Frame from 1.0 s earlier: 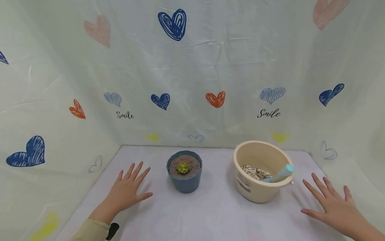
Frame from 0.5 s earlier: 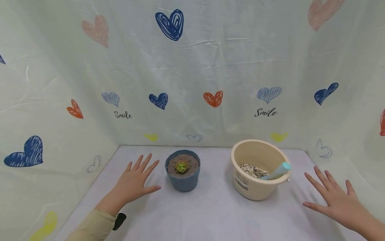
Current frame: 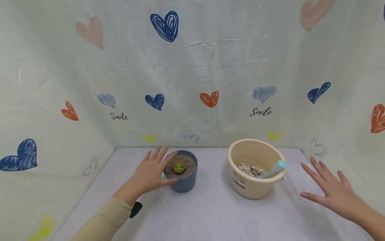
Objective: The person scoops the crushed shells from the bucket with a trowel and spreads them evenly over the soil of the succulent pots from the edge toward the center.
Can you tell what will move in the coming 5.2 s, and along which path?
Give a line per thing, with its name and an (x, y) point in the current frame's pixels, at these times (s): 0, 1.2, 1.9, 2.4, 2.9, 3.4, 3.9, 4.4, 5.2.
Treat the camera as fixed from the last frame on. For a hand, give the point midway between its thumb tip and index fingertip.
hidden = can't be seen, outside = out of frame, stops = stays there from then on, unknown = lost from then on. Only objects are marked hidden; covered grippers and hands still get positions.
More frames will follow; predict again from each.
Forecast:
light blue plastic trowel: (268, 174) (268, 174) (269, 174) (270, 170) (269, 166) (267, 163) (263, 162) (263, 161) (260, 160)
left hand: (174, 168) (232, 167) (243, 158) stops
right hand: (302, 179) (277, 166) (272, 167) (271, 165) (272, 158) (271, 159) (267, 161) (268, 159) (267, 158)

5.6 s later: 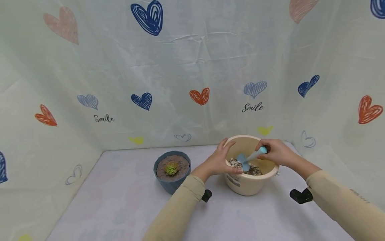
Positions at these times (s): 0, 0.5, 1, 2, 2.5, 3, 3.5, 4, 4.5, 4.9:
light blue plastic trowel: (249, 159) (248, 162) (249, 164) (252, 162) (254, 160) (254, 158) (259, 157) (265, 155) (268, 154) (258, 155)
right hand: (257, 157) (257, 158) (256, 159) (263, 154) (270, 153) (273, 152) (280, 151) (288, 150) (292, 150) (281, 150)

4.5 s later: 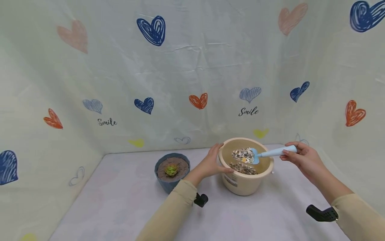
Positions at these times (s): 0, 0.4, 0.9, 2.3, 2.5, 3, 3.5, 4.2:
light blue plastic trowel: (262, 155) (254, 155) (237, 153) (191, 157) (189, 157) (190, 157) (189, 158) (189, 160)
left hand: (227, 157) (217, 160) (202, 159) (158, 167) (159, 170) (162, 167) (163, 169) (165, 172)
right hand: (284, 150) (275, 150) (258, 146) (208, 150) (206, 150) (206, 149) (205, 150) (204, 151)

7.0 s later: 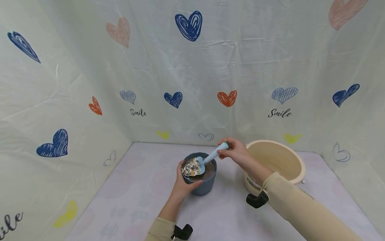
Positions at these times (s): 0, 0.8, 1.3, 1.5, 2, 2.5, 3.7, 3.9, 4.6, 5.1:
blue pot with succulent: (200, 175) (204, 176) (206, 177) stops
left hand: (191, 171) (196, 174) (199, 176) (198, 176) (194, 174) (192, 172) (195, 168) (195, 168) stops

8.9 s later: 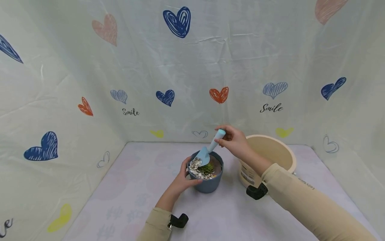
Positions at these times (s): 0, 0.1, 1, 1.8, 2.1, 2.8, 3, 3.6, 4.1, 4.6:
light blue plastic trowel: (209, 149) (209, 149) (209, 149) (208, 149) (209, 148) (209, 147) (210, 147) (224, 146) (247, 141) (266, 143)
left hand: (194, 168) (194, 168) (197, 164) (197, 165) (197, 165) (197, 166) (197, 166) (197, 166) (203, 155) (232, 154)
right hand: (214, 134) (214, 135) (215, 135) (213, 134) (213, 133) (214, 133) (215, 132) (231, 131) (259, 127) (282, 129)

